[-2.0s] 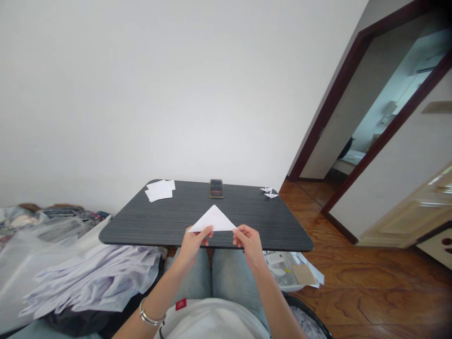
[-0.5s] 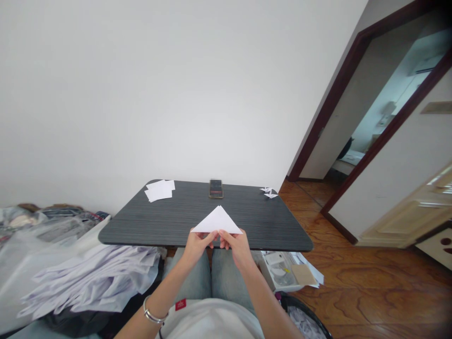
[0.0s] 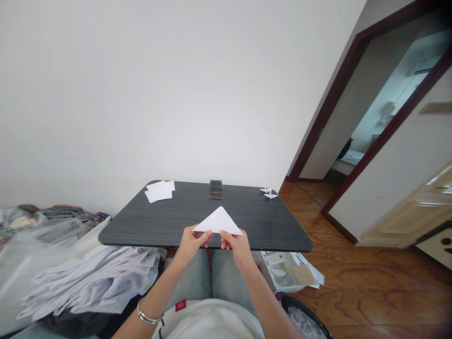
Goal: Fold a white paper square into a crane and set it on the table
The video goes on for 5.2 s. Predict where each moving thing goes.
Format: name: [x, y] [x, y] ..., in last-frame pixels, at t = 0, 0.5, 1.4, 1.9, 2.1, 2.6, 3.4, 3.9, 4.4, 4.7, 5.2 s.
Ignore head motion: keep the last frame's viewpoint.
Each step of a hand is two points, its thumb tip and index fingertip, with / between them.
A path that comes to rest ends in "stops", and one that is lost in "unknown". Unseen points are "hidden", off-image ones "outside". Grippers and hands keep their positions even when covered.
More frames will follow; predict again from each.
white paper square: [220, 223] [224, 221] [221, 224] [221, 224] [220, 224] [226, 223] [216, 229] [211, 228] [211, 227] [212, 228] [214, 233]
left hand: [211, 231]/[211, 234] [204, 228]/[207, 232] [220, 233]/[221, 235] [218, 232]/[217, 235] [214, 232]/[214, 236] [197, 224]/[197, 232] [212, 236]/[211, 241] [207, 234]/[206, 239] [207, 234]/[206, 240] [209, 236]/[207, 241] [212, 240]/[212, 241]
right hand: [221, 230]/[222, 239] [224, 229]/[226, 237] [222, 231]/[223, 240] [222, 231]/[223, 240] [222, 231]/[224, 240] [227, 230]/[228, 239] [223, 237]/[224, 242] [233, 233]/[234, 239] [235, 230]/[233, 225] [233, 233]/[229, 229] [228, 239]/[229, 229]

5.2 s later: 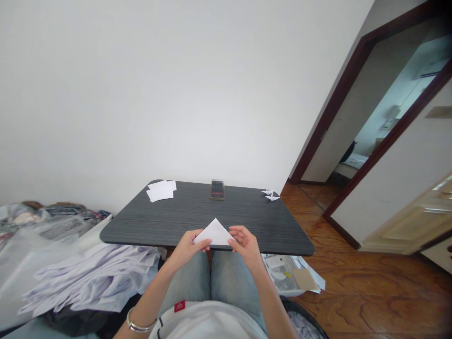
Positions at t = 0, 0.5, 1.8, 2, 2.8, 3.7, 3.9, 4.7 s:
left hand: [212, 241]/[212, 242] [213, 240]/[212, 242] [207, 229]/[203, 224] [208, 230]/[205, 223] [213, 236]/[211, 226] [207, 237]/[210, 230] [211, 244]/[212, 238] [214, 236]/[216, 228]
right hand: [229, 240]/[229, 231] [229, 239]/[224, 236] [229, 236]/[230, 245] [228, 236]/[229, 245] [229, 236]/[225, 237] [227, 246]/[227, 238] [225, 249]/[226, 241] [230, 236]/[227, 240]

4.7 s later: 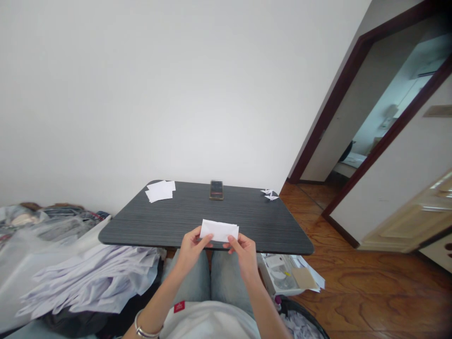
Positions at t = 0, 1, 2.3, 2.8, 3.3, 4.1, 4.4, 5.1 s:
left hand: [213, 236]/[216, 228] [218, 239]/[216, 231] [220, 238]/[215, 231] [221, 238]/[216, 230] [220, 239]/[216, 231] [221, 242]/[216, 231] [220, 240]/[216, 231] [218, 235]/[209, 215]
right hand: [229, 236]/[226, 240] [228, 235]/[228, 242] [228, 235]/[231, 244] [229, 234]/[232, 244] [229, 234]/[233, 244] [229, 235]/[233, 242] [229, 235]/[234, 241] [230, 233]/[236, 228]

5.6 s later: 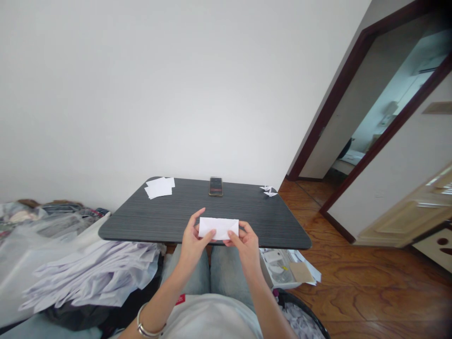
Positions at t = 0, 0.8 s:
left hand: [217, 231]/[204, 209] [215, 230]/[208, 220]

